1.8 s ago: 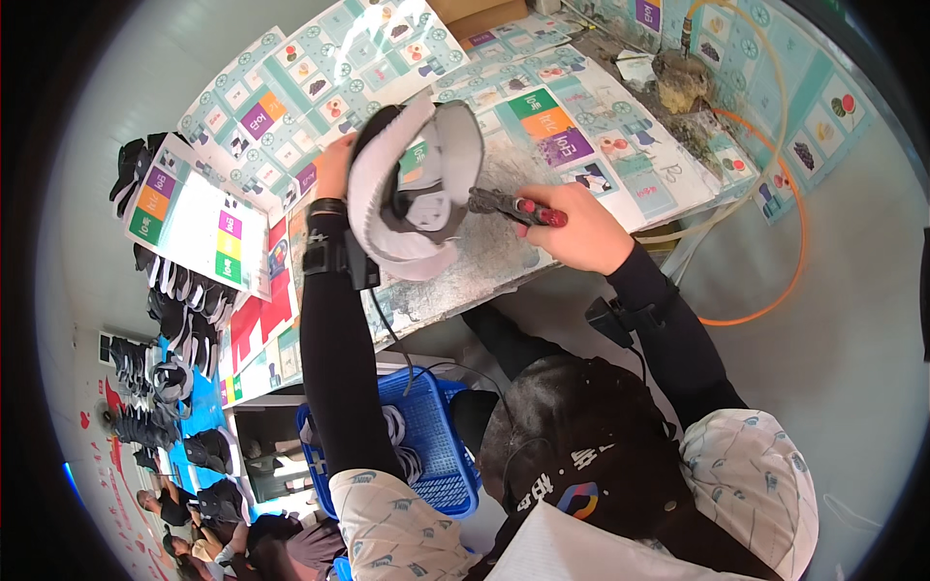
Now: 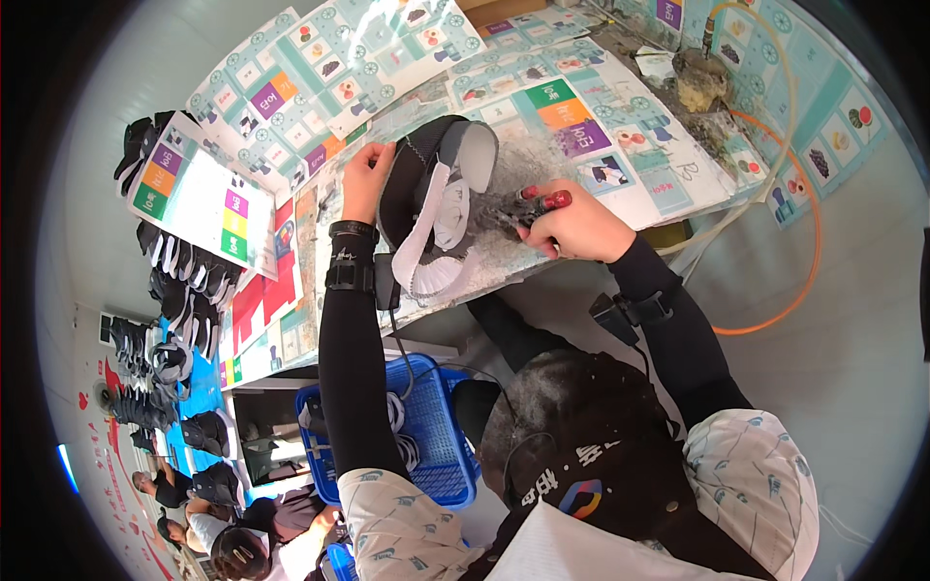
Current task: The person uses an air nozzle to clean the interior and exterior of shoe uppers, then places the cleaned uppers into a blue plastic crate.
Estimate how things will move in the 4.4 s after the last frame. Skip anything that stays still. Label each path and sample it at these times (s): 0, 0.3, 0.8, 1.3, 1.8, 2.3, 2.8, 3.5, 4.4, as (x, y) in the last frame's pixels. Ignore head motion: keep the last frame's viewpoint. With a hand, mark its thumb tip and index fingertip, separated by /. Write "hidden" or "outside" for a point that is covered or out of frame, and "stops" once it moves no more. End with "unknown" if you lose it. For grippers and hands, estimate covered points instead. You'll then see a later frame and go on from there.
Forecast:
black shoe upper with grey lining: (436, 200) (433, 203) (436, 201) (450, 174) (450, 173) (437, 162) (428, 145) (408, 151) (373, 126)
black and red air spray gun: (529, 208) (536, 212) (545, 208) (622, 179) (621, 187) (595, 186) (529, 184) (531, 208) (541, 176)
left hand: (390, 142)/(387, 154) (388, 144)/(386, 157) (389, 143)/(387, 153) (443, 145)/(447, 135) (395, 154)/(382, 165) (431, 109)/(437, 103) (469, 103)/(467, 99) (480, 133)/(457, 127) (417, 135)/(402, 102)
right hand: (530, 227)/(535, 228) (538, 241)/(541, 240) (547, 227)/(548, 222) (625, 204)/(610, 188) (626, 218)/(609, 192) (601, 211)/(589, 184) (542, 205)/(538, 190) (545, 226)/(542, 208) (551, 205)/(541, 189)

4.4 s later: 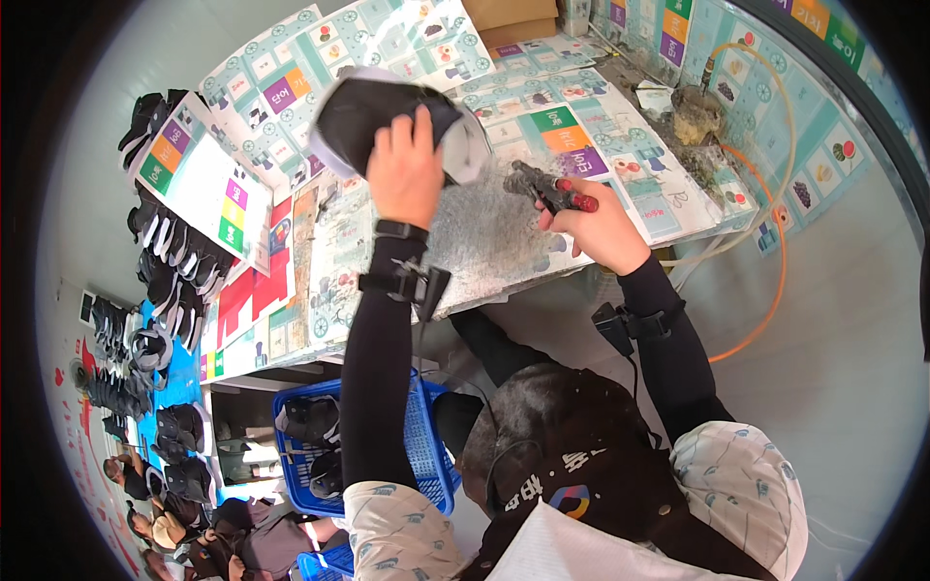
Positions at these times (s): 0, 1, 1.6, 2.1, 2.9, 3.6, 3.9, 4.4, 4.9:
black shoe upper with grey lining: (395, 126) (418, 195) (399, 208) (425, 239) (416, 231) (448, 193) (458, 191) (455, 194) (450, 195)
black and red air spray gun: (549, 190) (527, 229) (580, 177) (593, 201) (593, 201) (571, 193) (609, 189) (593, 239) (596, 248)
left hand: (436, 141)/(426, 107) (442, 243)/(430, 227) (327, 236)/(325, 227) (348, 271)/(351, 255) (322, 283)/(325, 264) (391, 154)/(396, 166) (420, 142)/(415, 168) (414, 145)/(405, 174) (407, 151)/(396, 171)
right hand: (556, 219)/(547, 203) (536, 243)/(531, 234) (588, 202)/(597, 180) (497, 201)/(498, 209) (489, 272)/(500, 211) (589, 220)/(590, 189) (606, 212)/(601, 201) (578, 267)/(579, 253) (587, 276)/(580, 255)

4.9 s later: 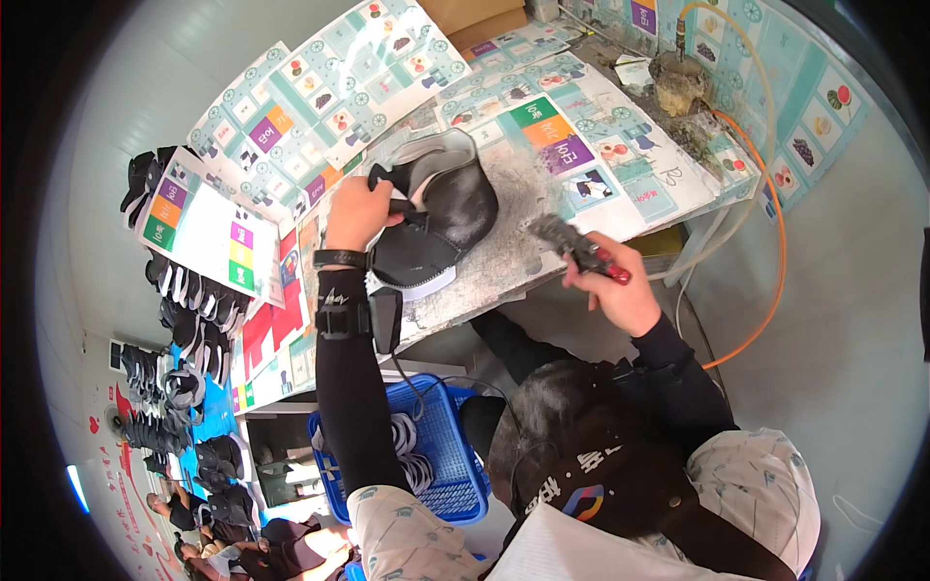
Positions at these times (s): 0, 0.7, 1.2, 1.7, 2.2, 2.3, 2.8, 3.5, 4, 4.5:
black shoe upper with grey lining: (436, 211) (440, 192) (413, 186) (433, 202) (419, 166) (430, 183) (436, 193) (370, 196) (333, 335) (416, 468)
black and red air spray gun: (580, 248) (578, 262) (604, 231) (567, 280) (594, 239) (581, 260) (579, 249) (586, 200) (561, 185) (562, 202)
left hand: (385, 176)/(380, 196) (399, 152)/(387, 146) (363, 137)/(359, 127) (396, 156)/(395, 144) (367, 135)/(382, 120) (375, 154)/(395, 138) (393, 163)/(409, 147) (307, 165)/(301, 157) (272, 379)/(275, 374) (381, 495)/(384, 491)
right hand: (580, 276)/(570, 255) (576, 284)/(575, 272) (604, 261)/(594, 237) (571, 302)/(564, 286) (596, 267)/(585, 242) (585, 286)/(573, 269) (577, 278)/(570, 263) (599, 215)/(592, 195) (573, 201)/(561, 159) (501, 319)/(482, 310)

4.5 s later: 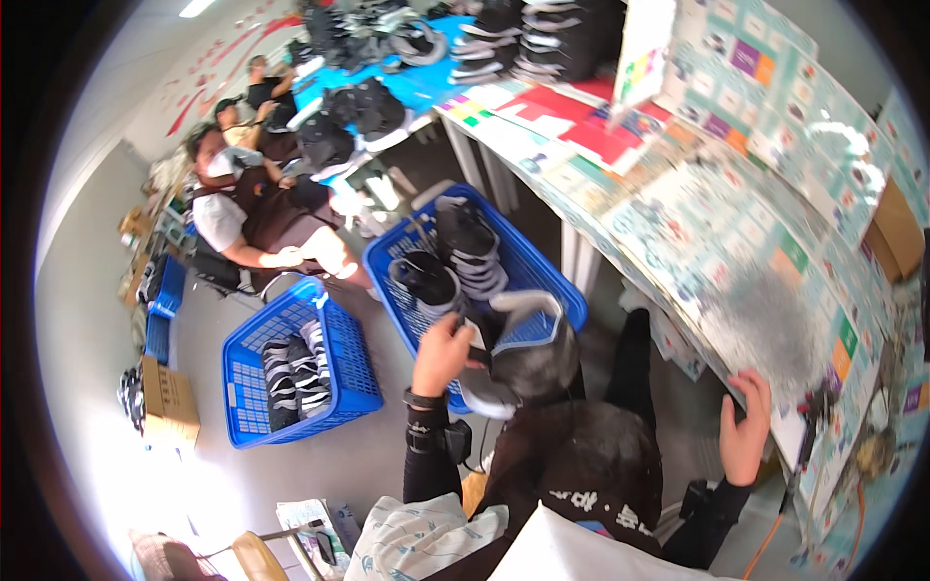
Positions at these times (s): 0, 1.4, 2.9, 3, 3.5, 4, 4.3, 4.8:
black shoe upper with grey lining: (520, 353) (518, 373) (517, 374) (517, 374) (513, 374) (498, 316) outside (338, 45)
left hand: (469, 326)/(470, 325) (477, 353)/(472, 355) (478, 352)/(472, 351) (477, 353)/(471, 350) (480, 354)/(471, 350) (469, 315)/(456, 290) outside (464, 299)/(460, 287)
right hand: (732, 400)/(736, 380) (707, 387)/(704, 377) unknown

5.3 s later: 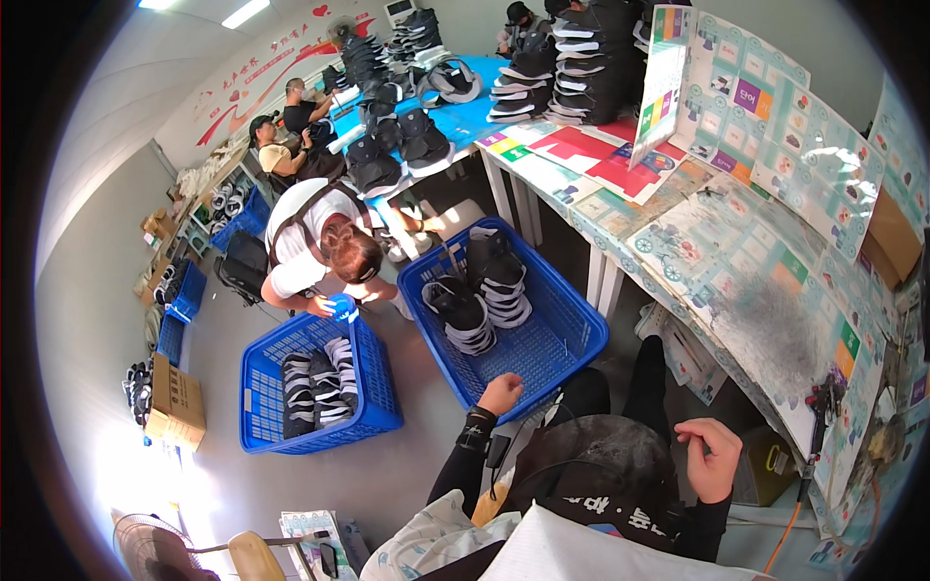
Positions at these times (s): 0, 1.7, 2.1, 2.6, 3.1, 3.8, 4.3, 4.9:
left hand: (522, 383)/(519, 376) (519, 418)/(509, 413) (519, 419)/(508, 414) (518, 418)/(507, 414) (518, 419)/(506, 415) (497, 291)/(493, 281) (484, 412)/(462, 413) (484, 411)/(466, 412)
right hand: (697, 430)/(686, 425) (644, 432)/(639, 422) (681, 450)/(699, 432) (678, 453)/(703, 432) (677, 455)/(709, 430) stops

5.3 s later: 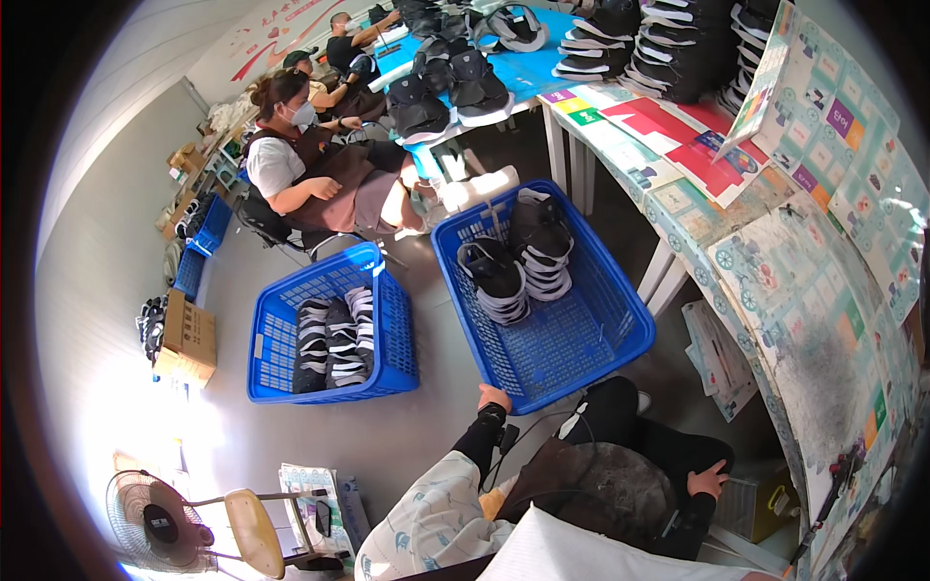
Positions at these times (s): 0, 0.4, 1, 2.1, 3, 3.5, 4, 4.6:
left hand: (503, 389)/(486, 386) (508, 387)/(490, 385) (493, 384)/(483, 385) (509, 313)/(500, 281) (530, 408)/(522, 394) (533, 410)/(528, 393) (528, 399)/(527, 397) (520, 397)/(518, 405)
right hand: (692, 473)/(727, 456) (691, 475)/(728, 460) (682, 470)/(722, 460) (682, 473)/(721, 461) (686, 467)/(722, 447) (682, 456)/(721, 427) (679, 437)/(725, 416) (682, 429)/(723, 411)

